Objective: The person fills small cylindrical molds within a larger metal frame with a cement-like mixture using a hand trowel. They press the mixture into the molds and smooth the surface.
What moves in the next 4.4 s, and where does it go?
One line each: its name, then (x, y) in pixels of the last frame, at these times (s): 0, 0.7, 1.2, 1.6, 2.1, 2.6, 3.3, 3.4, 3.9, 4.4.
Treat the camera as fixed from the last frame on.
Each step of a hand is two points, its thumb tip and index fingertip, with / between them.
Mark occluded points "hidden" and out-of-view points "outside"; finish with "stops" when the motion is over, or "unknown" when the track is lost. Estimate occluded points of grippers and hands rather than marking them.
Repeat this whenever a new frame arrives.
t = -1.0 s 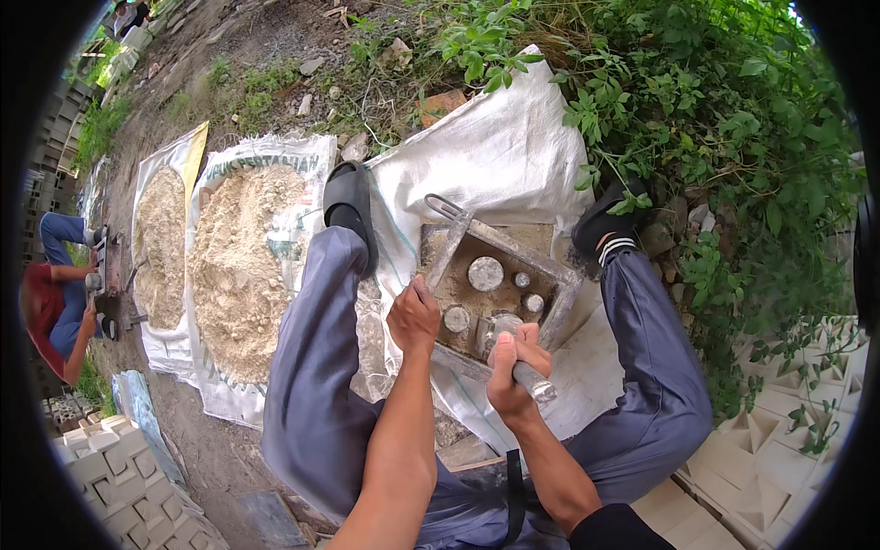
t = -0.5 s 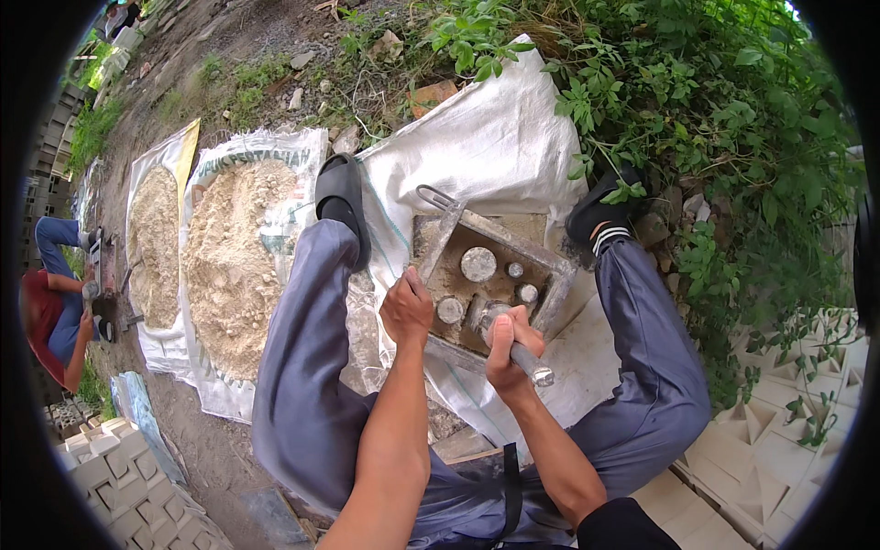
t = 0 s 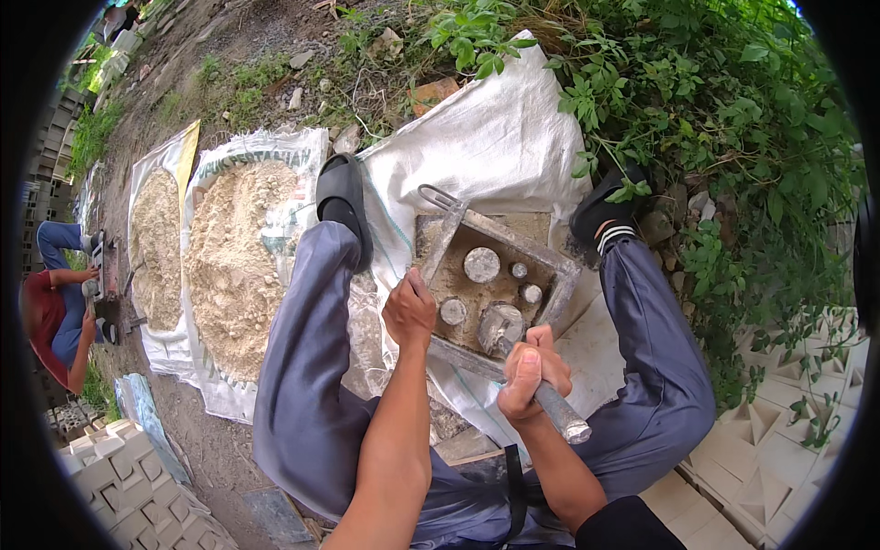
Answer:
metal hand tamper: (531, 374) (537, 366) (514, 342) (530, 361) (514, 350) (521, 354) (517, 347) (527, 358) (517, 346) (520, 357)
right hand: (522, 340)/(517, 376) (529, 336)/(518, 370) (512, 320)/(508, 352) (517, 330)/(512, 361) (506, 329)/(501, 360) (509, 325)/(506, 359) (509, 320)/(505, 354) (514, 326)/(507, 360) (510, 319)/(503, 354) (513, 327)/(506, 361)

